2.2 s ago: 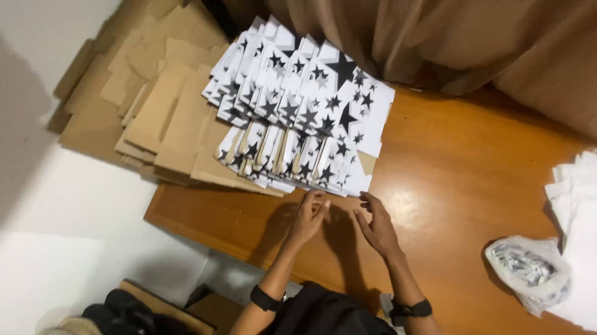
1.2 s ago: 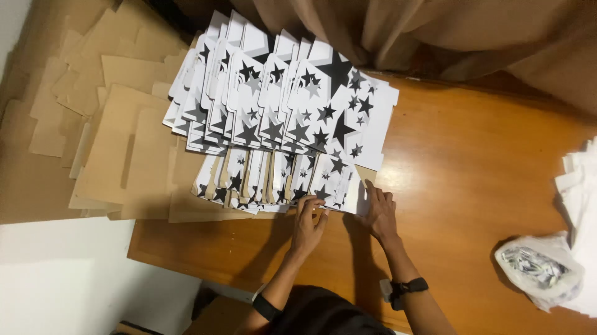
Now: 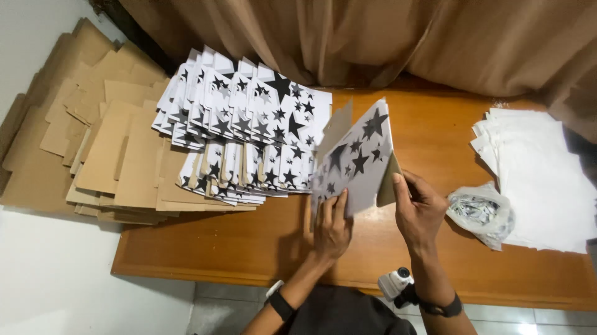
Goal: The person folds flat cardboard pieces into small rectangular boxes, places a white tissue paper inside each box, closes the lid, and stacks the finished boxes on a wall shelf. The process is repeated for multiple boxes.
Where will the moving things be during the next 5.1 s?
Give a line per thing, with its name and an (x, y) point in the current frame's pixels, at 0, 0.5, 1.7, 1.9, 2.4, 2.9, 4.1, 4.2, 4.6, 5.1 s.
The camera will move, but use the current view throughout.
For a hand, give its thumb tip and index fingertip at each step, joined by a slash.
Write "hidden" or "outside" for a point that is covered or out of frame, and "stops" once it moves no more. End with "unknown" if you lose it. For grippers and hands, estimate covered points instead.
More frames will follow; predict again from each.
star-patterned cardboard box: (354, 158) (374, 177) (395, 198) (394, 201) (390, 194) (381, 195) (379, 196) (379, 195) (378, 195) (373, 196)
left hand: (356, 215)/(342, 190) (380, 202)/(375, 196) (364, 207)/(356, 191) (369, 210)/(361, 192) (378, 211)/(370, 186) (379, 212)/(373, 185) (379, 234)/(390, 195) (379, 235)/(389, 196) (379, 236)/(388, 199) (372, 208)/(356, 193)
right hand: (397, 177)/(399, 169) (383, 237)/(394, 203) (444, 193)/(453, 180) (428, 209)/(440, 184) (410, 207)/(426, 178) (399, 209)/(412, 184) (399, 202)/(413, 182) (399, 201)/(410, 183) stops

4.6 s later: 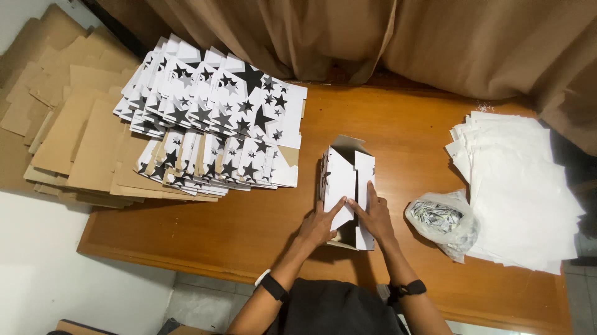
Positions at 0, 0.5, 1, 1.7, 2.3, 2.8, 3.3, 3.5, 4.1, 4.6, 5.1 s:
star-patterned cardboard box: (349, 194) (346, 193) (346, 193) (341, 208) (333, 220) (338, 216) stops
left hand: (335, 234)/(345, 198) (330, 206)/(318, 189) (329, 143)/(310, 124) (294, 188)/(286, 184) (286, 213)/(286, 202) (287, 215)/(287, 209) (305, 219)/(288, 203) (305, 221)/(285, 201) (295, 221)/(291, 195) (301, 219)/(289, 195) (296, 217)/(288, 194)
right hand: (349, 202)/(372, 183) (353, 199)/(369, 182) (353, 202)/(365, 180) (348, 213)/(347, 187) (363, 223)/(370, 195) (385, 225)/(387, 209) (370, 230)/(368, 212) (379, 229)/(376, 209) (378, 231)/(379, 217) (332, 227)/(324, 209) (331, 229)/(328, 212)

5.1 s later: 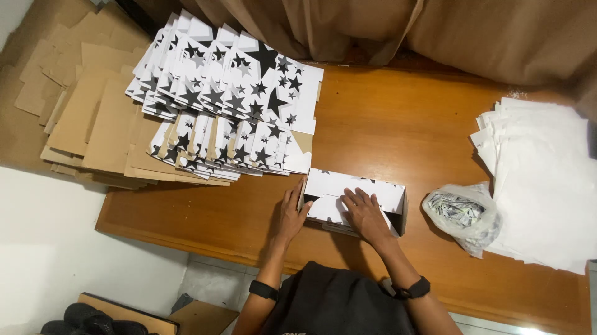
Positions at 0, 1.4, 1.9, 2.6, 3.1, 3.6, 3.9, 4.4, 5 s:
star-patterned cardboard box: (354, 202) (352, 199) (351, 201) (353, 200) (354, 202) (354, 203) (354, 202) (356, 200) (368, 168)
left hand: (310, 201)/(302, 178) (323, 212)/(321, 191) (323, 210)/(322, 191) (328, 209)/(326, 190) (331, 218)/(329, 197) (332, 219)/(328, 196) (328, 214)/(320, 187) (332, 214)/(306, 192) (320, 190)/(300, 170)
right hand: (346, 214)/(343, 197) (376, 225)/(379, 199) (371, 228)/(374, 205) (370, 231)/(376, 207) (370, 232)/(376, 209) (370, 231)/(376, 209) (374, 227)/(378, 208) (377, 218)/(409, 198) (411, 197)/(420, 196)

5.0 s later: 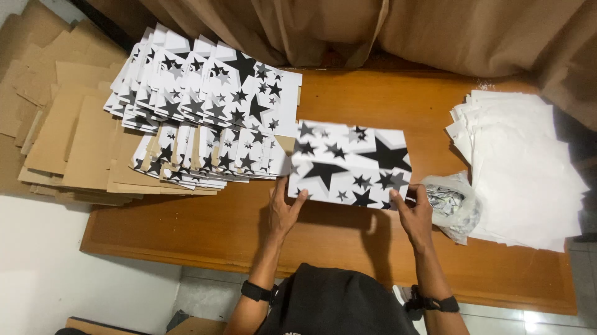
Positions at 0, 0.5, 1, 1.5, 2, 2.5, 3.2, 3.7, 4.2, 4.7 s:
star-patterned cardboard box: (350, 167) (349, 190) (346, 199) (349, 191) (352, 197) (351, 198) (340, 205) (343, 205) (344, 199) (344, 195)
left hand: (305, 192)/(284, 175) (314, 223)/(294, 203) (285, 185)/(286, 182) (307, 208)/(308, 205) (300, 189)/(299, 187) (308, 190)/(294, 173) (280, 202)/(290, 205) (279, 195)/(296, 184) (300, 200)/(296, 181) (302, 203)/(296, 179)
right hand: (392, 192)/(402, 191) (379, 216)/(401, 211) (376, 222)/(394, 230) (376, 209)/(404, 180) (374, 213)/(408, 198) (381, 211)/(414, 194) (398, 197)/(393, 206) (415, 194)/(397, 191) (390, 211)/(390, 186) (387, 210)/(391, 185)

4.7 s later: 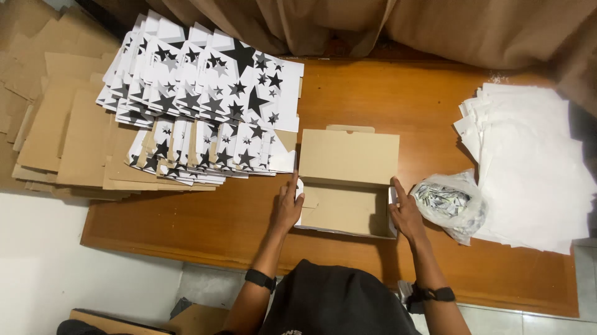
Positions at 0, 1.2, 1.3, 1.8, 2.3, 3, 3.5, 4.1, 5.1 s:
white tissue paper sheet: (532, 190) (532, 190) (532, 190) (532, 190) (532, 190) (532, 190) (564, 190) (570, 236) (316, 210)
left hand: (304, 197)/(297, 172) (321, 220)/(306, 200) (323, 222)/(306, 198) (398, 246)/(392, 220) (515, 233)/(503, 215) (545, 234)/(525, 220) (566, 253)/(584, 219) (501, 243)/(531, 242) (240, 217)/(249, 201)
right hand: (391, 205)/(396, 179) (386, 221)/(406, 198) (394, 230)/(418, 209) (446, 272)/(469, 257) (547, 257)/(562, 247) (566, 231)/outside (571, 232)/(571, 233) (546, 263)/(568, 241) (385, 227)/(380, 218)

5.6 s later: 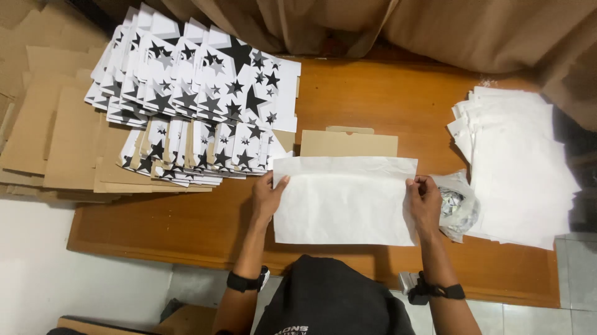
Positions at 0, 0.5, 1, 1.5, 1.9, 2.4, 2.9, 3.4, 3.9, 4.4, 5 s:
small silica gel packet: hidden hidden hidden hidden hidden hidden hidden hidden hidden (467, 194) (408, 210)
left hand: (287, 178)/(286, 173) (291, 183)/(287, 185) (291, 173)/(282, 166) (326, 209)/(332, 188) (325, 216)/(333, 191) (317, 213)/(333, 189) (337, 201)/(338, 189) (419, 214)/(420, 203) (444, 197)/(444, 191) (459, 196)/(459, 194) (401, 208)/(399, 207)
right hand: (409, 180)/(412, 182) (400, 184)/(404, 186) (395, 186)/(405, 174) (351, 216)/(347, 188) (349, 219)/(349, 189) (358, 224)/(356, 188) (359, 203)/(361, 191) (446, 221)/(446, 213) (466, 203)/(463, 194) (472, 202)/(472, 194) (414, 212)/(415, 205)

